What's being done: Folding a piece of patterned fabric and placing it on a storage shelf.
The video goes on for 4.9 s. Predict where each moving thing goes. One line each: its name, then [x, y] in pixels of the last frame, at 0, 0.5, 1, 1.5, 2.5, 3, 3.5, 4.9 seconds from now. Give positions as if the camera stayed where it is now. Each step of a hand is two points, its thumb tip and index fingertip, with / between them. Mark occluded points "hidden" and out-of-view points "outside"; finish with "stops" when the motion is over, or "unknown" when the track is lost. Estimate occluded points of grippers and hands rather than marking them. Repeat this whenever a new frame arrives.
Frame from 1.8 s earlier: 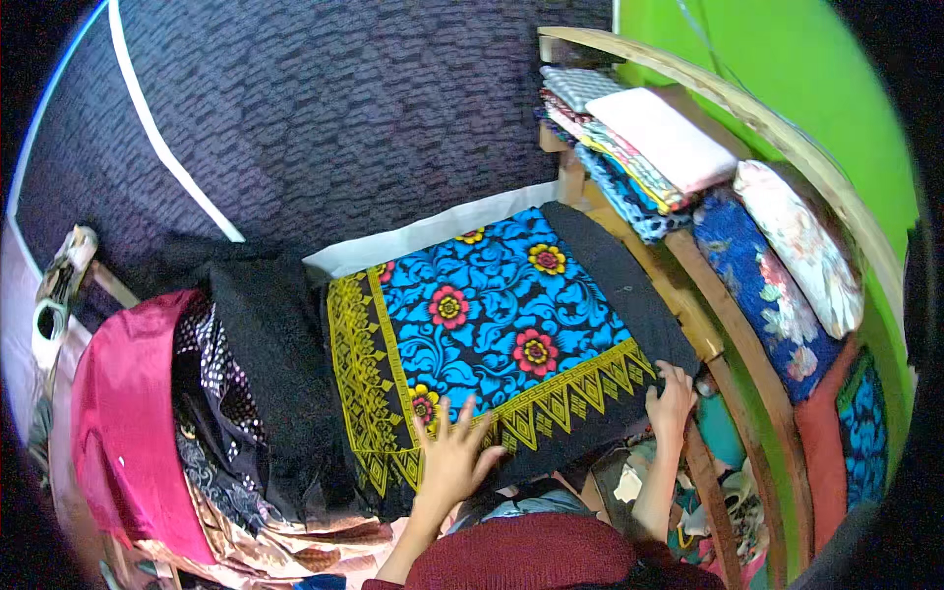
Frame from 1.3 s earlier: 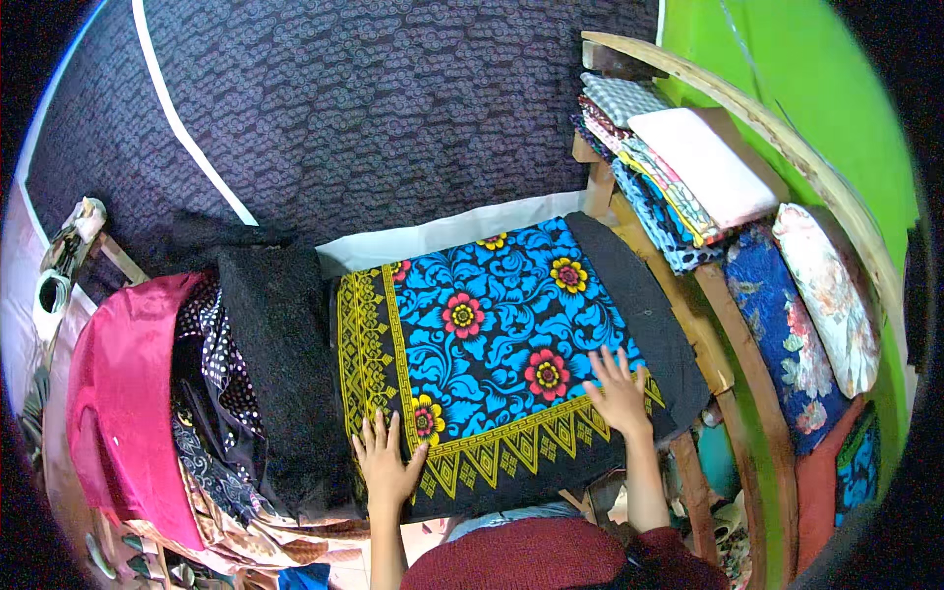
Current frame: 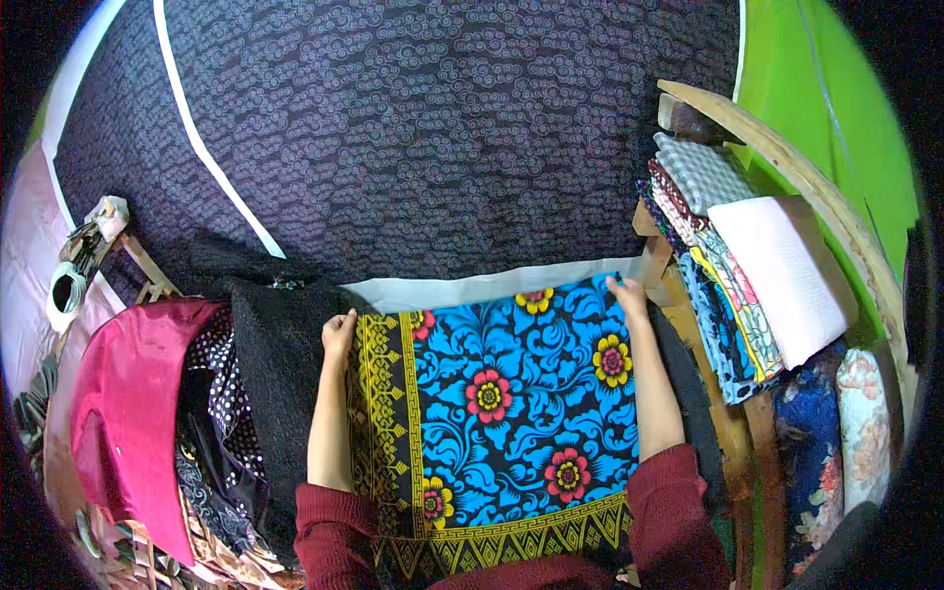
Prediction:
blue floral fabric with yellow border: [499, 428] [484, 428] [496, 433] [466, 381] [380, 407] [466, 472] [518, 431] [527, 414]
left hand: [347, 310]/[347, 327] [366, 358]/[340, 355] [367, 437]/[369, 424] [290, 342]/[280, 330] [132, 338]/[129, 322] [287, 348]/[283, 331] [387, 374]/[372, 333] [398, 321]/[400, 308]
right hand: [598, 277]/[603, 283] [582, 297]/[590, 304] [602, 361]/[599, 356] [629, 274]/[629, 260] [667, 234]/[676, 207] [678, 360]/[693, 339] [630, 371]/[629, 355] [640, 322]/[638, 315]

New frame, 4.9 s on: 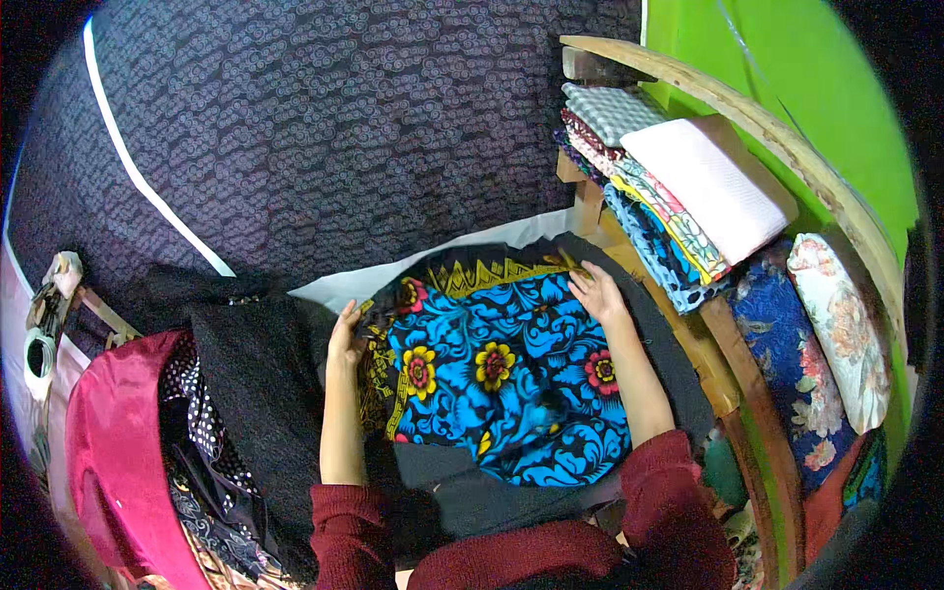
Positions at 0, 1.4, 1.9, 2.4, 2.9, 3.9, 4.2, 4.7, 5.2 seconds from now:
blue floral fabric with yellow border: [494, 372] [480, 344] [479, 338] [480, 359] [479, 378] [483, 415] [487, 439] [491, 446] [489, 448]
left hand: [353, 309]/[353, 298] [341, 284]/[336, 271] [335, 317]/[327, 296] [325, 363]/[319, 339] [347, 401]/[339, 374] [327, 430]/[323, 444] [348, 489]/[329, 488] [358, 501]/[324, 485] [340, 505]/[335, 489]
right hand: [587, 264]/[584, 259] [548, 269]/[562, 237] [553, 242]/[570, 218] [582, 284]/[583, 268] [619, 407]/[608, 390] [631, 398]/[629, 370] [613, 439]/[628, 400] [587, 440]/[607, 386] [614, 377]/[614, 368]

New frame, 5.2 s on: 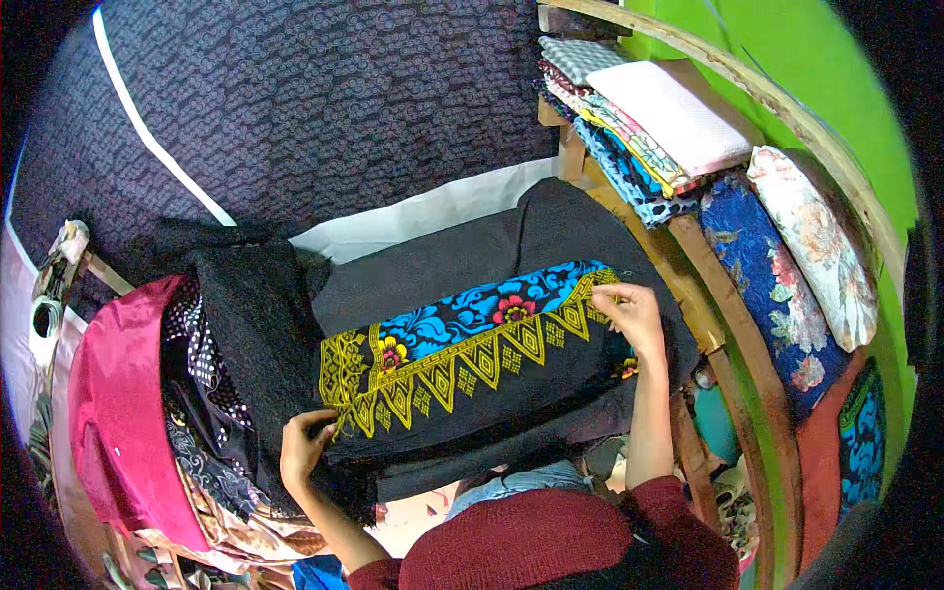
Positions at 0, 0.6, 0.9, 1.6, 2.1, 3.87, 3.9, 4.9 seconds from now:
blue floral fabric with yellow border: [475, 364] [490, 359] [494, 359] [488, 344] [488, 350] [471, 310] [472, 314] [472, 306]
left hand: [332, 429]/[328, 413] [463, 417]/[480, 375] [411, 345]/[408, 328] [466, 417]/[473, 392] [442, 395]/[450, 377] [341, 244]/[337, 248] [341, 247]/[335, 249] [442, 305]/[411, 272]
right hand: [596, 298]/[596, 292] [633, 283]/[630, 268] [605, 233]/[605, 225] [633, 361]/[633, 353] [607, 364]/[603, 315] [535, 185]/[539, 173] [535, 187]/[538, 177] [457, 288]/[454, 263]

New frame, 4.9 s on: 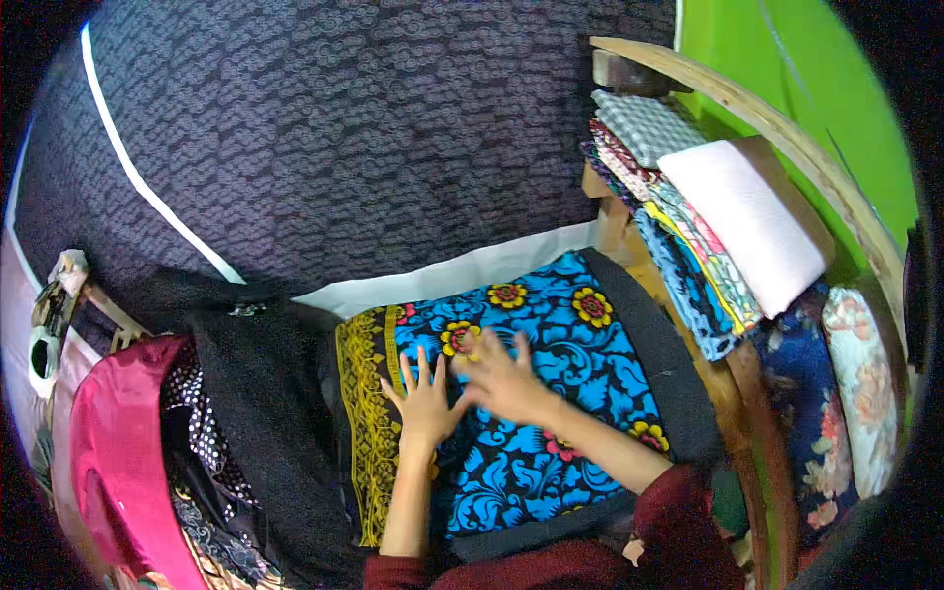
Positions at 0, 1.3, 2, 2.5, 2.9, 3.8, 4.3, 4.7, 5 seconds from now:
blue floral fabric with yellow border: [499, 401] [495, 424] [516, 501] [483, 413] [477, 399] [481, 396] [478, 399] stops
left hand: [465, 397]/[434, 358] [353, 530]/[358, 505] outside/[314, 578] [320, 384]/[314, 382] [330, 375]/[327, 380] [334, 357]/[326, 370] [330, 366]/[327, 368] [329, 368]/[327, 366] [336, 363]/[325, 369]
right hand: [483, 381]/[482, 352] [669, 462]/[644, 444] [717, 500]/[716, 489] [622, 303]/[631, 300] [587, 288]/[600, 290] [595, 281]/[600, 295] stops

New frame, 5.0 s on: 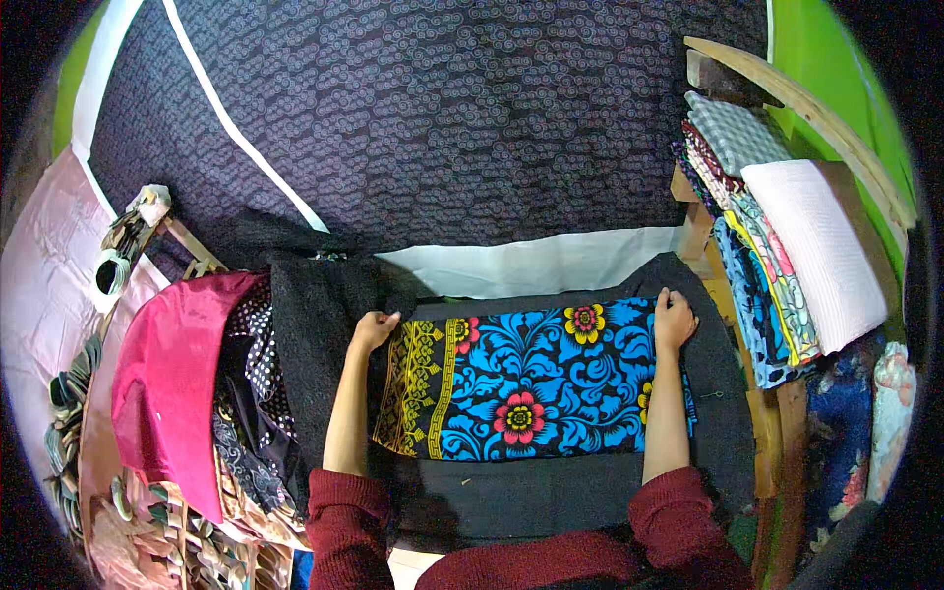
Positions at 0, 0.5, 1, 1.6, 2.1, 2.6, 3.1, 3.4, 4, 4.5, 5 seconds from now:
blue floral fabric with yellow border: [527, 381] [525, 382] [533, 380] [546, 379] [546, 379] [534, 378] [549, 450] [544, 450] [554, 438] stops
left hand: [404, 322]/[392, 327] [394, 323]/[379, 323] [369, 322]/[367, 319] [498, 403]/[473, 362] [496, 465]/[471, 409] [407, 435]/[425, 414] [411, 514]/[433, 504] [392, 522]/[409, 508] [483, 497]/[452, 454] [497, 415]/[491, 385] [523, 399]/[516, 370]
right hand: [666, 290]/[670, 298] [665, 290]/[668, 300] [658, 284]/[659, 293] [568, 344]/[582, 320] [670, 392]/[695, 368] [654, 430]/[646, 401] [703, 469]/[689, 445] [702, 479]/[686, 444] [585, 461]/[585, 432] [545, 432]/[545, 405] [597, 478]/[630, 441]

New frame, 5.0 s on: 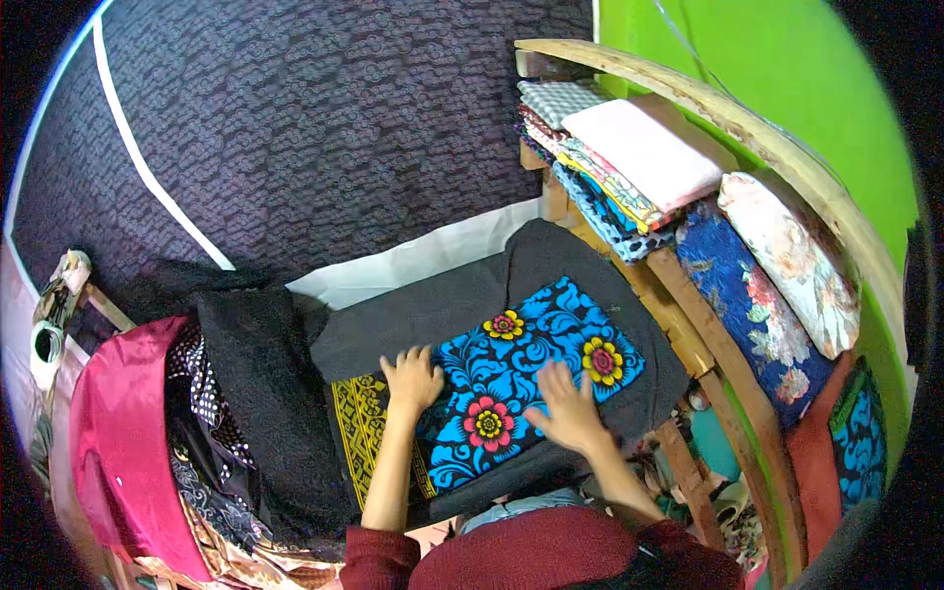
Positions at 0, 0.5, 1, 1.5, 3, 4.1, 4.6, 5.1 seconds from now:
blue floral fabric with yellow border: [487, 389] [491, 387] [483, 379] [414, 335] [447, 394] [466, 439] [468, 432] [465, 426]
left hand: [441, 367]/[427, 347] [485, 351]/[456, 349] [450, 342]/[462, 333] [343, 265]/[351, 256] [404, 456]/[399, 453] [395, 435]/[368, 423] [377, 395]/[377, 408] [371, 377]/[377, 385]
right hand: [534, 410]/[549, 370] [560, 431]/[550, 407] [546, 410]/[547, 395] [491, 327]/[548, 249] [524, 446]/[549, 387] [532, 391]/[546, 373] [506, 358]/[518, 351] [501, 339]/[508, 330]

